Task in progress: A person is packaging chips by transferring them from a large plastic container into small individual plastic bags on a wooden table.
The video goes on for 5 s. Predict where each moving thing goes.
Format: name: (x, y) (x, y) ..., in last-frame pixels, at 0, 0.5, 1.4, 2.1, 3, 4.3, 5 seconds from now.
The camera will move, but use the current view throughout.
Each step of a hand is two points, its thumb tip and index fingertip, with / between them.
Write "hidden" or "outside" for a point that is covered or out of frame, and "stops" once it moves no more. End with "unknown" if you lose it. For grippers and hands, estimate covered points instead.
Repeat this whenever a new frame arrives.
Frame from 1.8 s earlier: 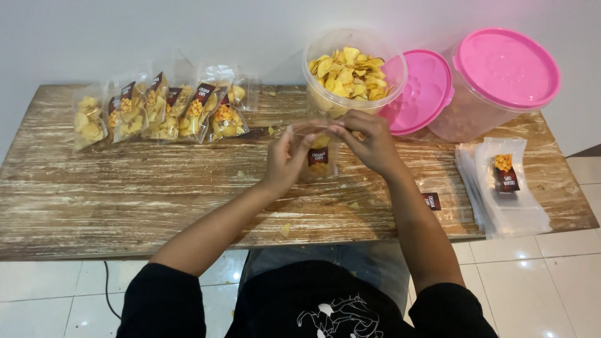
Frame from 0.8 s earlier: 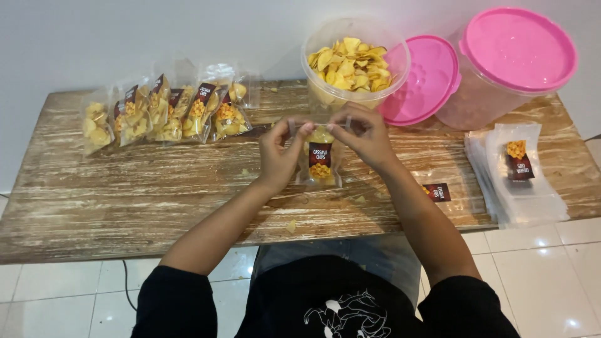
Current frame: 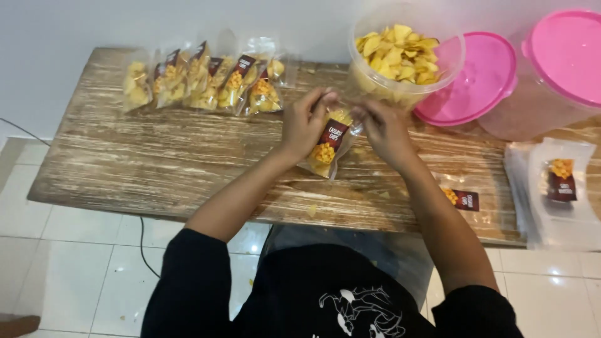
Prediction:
clear labelled cassava chips pouch: (332, 137) (253, 58) (229, 73) stops
clear labelled cassava chips pouch: (463, 200) (463, 200) (463, 200) (463, 200) (448, 184) (330, 166) (359, 106)
left hand: (335, 96)/(338, 96) (262, 57)/(245, 50) (384, 121)/(387, 81) (404, 203)/(415, 189) (380, 164)/(390, 159) (345, 98)/(362, 100) (338, 106)/(354, 92)
right hand: (354, 113)/(347, 106) (268, 35)/(271, 44) (405, 36)/(408, 30) (486, 208)/(491, 179) (436, 191)/(465, 165) (336, 176)/(336, 160) (351, 91)/(355, 62)

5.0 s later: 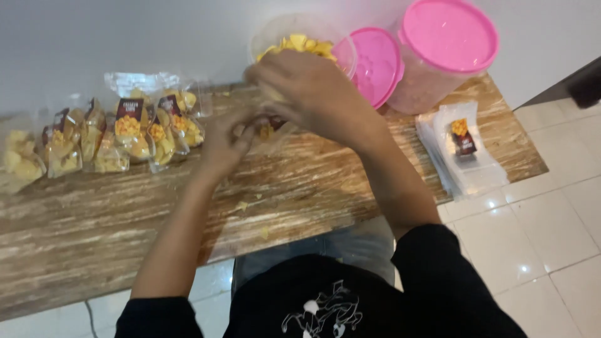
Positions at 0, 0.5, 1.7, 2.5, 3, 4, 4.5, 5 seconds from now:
clear labelled cassava chips pouch: (272, 120) (284, 110) (274, 132) (239, 120) (240, 118) (250, 113) (290, 149) (295, 167)
left hand: (255, 124)/(267, 107) (277, 113)/(263, 122) (272, 135)/(281, 147) (257, 120)/(268, 136) (257, 116)/(269, 138) (285, 162)/(258, 157) (304, 159)/(295, 122) (292, 150)/(298, 133)
right hand: (259, 109)/(252, 82) (301, 100)/(296, 99) (287, 146)/(286, 138) (272, 119)/(275, 117) (267, 119)/(272, 116) (272, 121)/(272, 121) (294, 124)/(288, 120) (324, 46)/(307, 46)

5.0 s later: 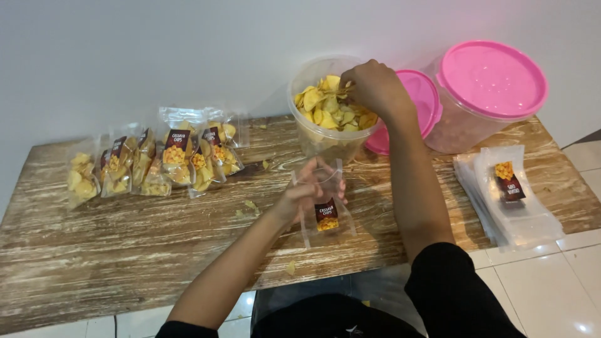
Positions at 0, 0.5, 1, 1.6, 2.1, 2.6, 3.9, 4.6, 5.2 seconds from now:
handful of yellow chips: (344, 92) (361, 86) (356, 90) (330, 167) (320, 191) (310, 213) hidden hidden hidden
handful of yellow chips: hidden hidden hidden hidden hidden hidden (338, 122) (362, 102) (325, 162)
left hand: (324, 192)/(330, 175) (336, 195)/(340, 174) (332, 190)/(335, 169) (342, 198)/(341, 173) (344, 201)/(343, 174) (341, 201)/(344, 178) (338, 198)/(340, 179) (337, 198)/(341, 180) (332, 199)/(333, 170)
right hand: (358, 91)/(341, 89) (356, 91)/(350, 86) (351, 98)/(347, 85) (327, 171)/(316, 170) (318, 182)/(298, 165) (329, 114)/(340, 94) (353, 128)/(334, 115) (357, 115)/(349, 101) (326, 179)/(306, 153)

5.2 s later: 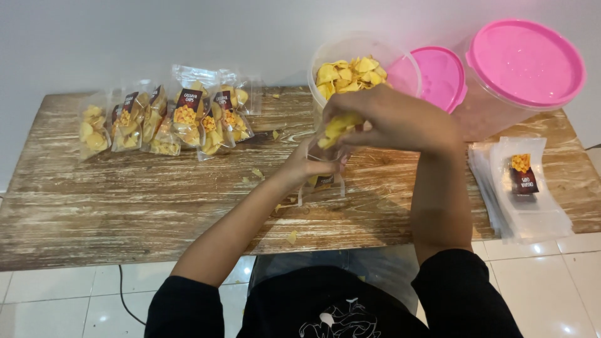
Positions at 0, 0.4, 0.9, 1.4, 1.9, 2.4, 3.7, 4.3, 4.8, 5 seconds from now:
handful of yellow chips: (338, 129) (331, 137) (330, 143) (327, 150) (331, 164) hidden hidden hidden hidden hidden
handful of yellow chips: hidden hidden hidden hidden hidden (353, 79) (337, 139) (337, 141) (337, 141) (331, 149)
left hand: (340, 171)/(344, 142) (342, 172)/(346, 148) (343, 176)/(348, 148) (347, 175)/(355, 148) (352, 190)/(359, 145) (350, 169)/(348, 142) (351, 178)/(352, 145) (349, 178)/(351, 137) (350, 176)/(356, 143) (350, 176)/(356, 144)
right hand: (338, 147)/(319, 117) (340, 152)/(312, 116) (336, 150)/(323, 133) (360, 99)/(366, 77) (355, 109)/(347, 94) (352, 90)/(349, 76) (350, 144)/(337, 136) (347, 134)/(345, 132) (344, 127)/(342, 126) (339, 136)/(336, 134)

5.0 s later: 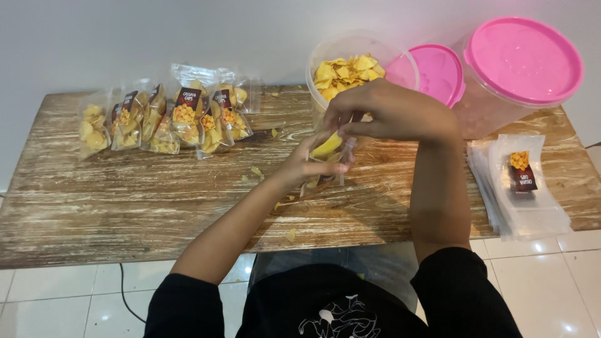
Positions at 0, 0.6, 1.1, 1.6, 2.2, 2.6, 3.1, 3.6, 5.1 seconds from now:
clear labelled cassava chips pouch: (325, 166) (325, 164) (325, 156) (326, 156) (324, 156) (324, 158) (324, 165) (320, 167) (319, 177)
handful of yellow chips: hidden hidden hidden (362, 78) (364, 87) (360, 79) (325, 143) (324, 152) (320, 168)
left hand: (347, 173)/(354, 141) (347, 169)/(349, 141) (348, 168)/(343, 119) (350, 169)/(345, 123) (350, 166)/(346, 126) (348, 166)/(346, 128) (342, 175)/(346, 133) (339, 179)/(343, 141) (288, 124)/(342, 121)
right hand: (336, 133)/(333, 131) (360, 114)/(344, 100) (363, 105)/(350, 97) (373, 83)/(358, 63) (364, 97)/(350, 77) (364, 77)/(360, 67) (331, 141)/(316, 134) (329, 146)/(319, 145) (320, 166)/(326, 159)

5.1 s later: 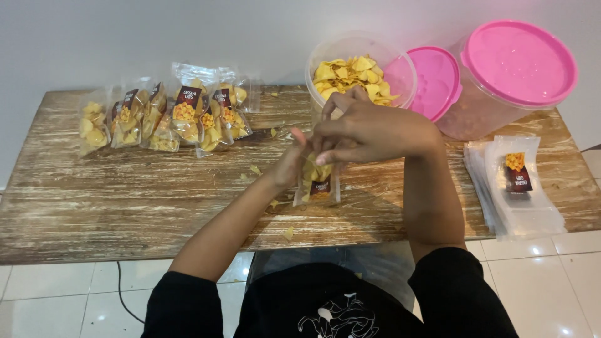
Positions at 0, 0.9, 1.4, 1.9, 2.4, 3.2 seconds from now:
clear labelled cassava chips pouch: (318, 176) (323, 152) (321, 140) (318, 147) (318, 152) (283, 147)
handful of yellow chips: (319, 167) (326, 137) (323, 125) (319, 131) (318, 132) (291, 124)
left hand: (288, 123)/(341, 121) (317, 124)/(320, 117) (309, 115)/(305, 109) (305, 115)/(302, 117) (301, 116)/(304, 118) (271, 103)/(277, 107)
right hand: (319, 163)/(325, 157) (328, 138)/(327, 127) (336, 115)/(345, 111) (323, 122)/(331, 115) (316, 115)/(313, 110) (306, 108)/(286, 102)

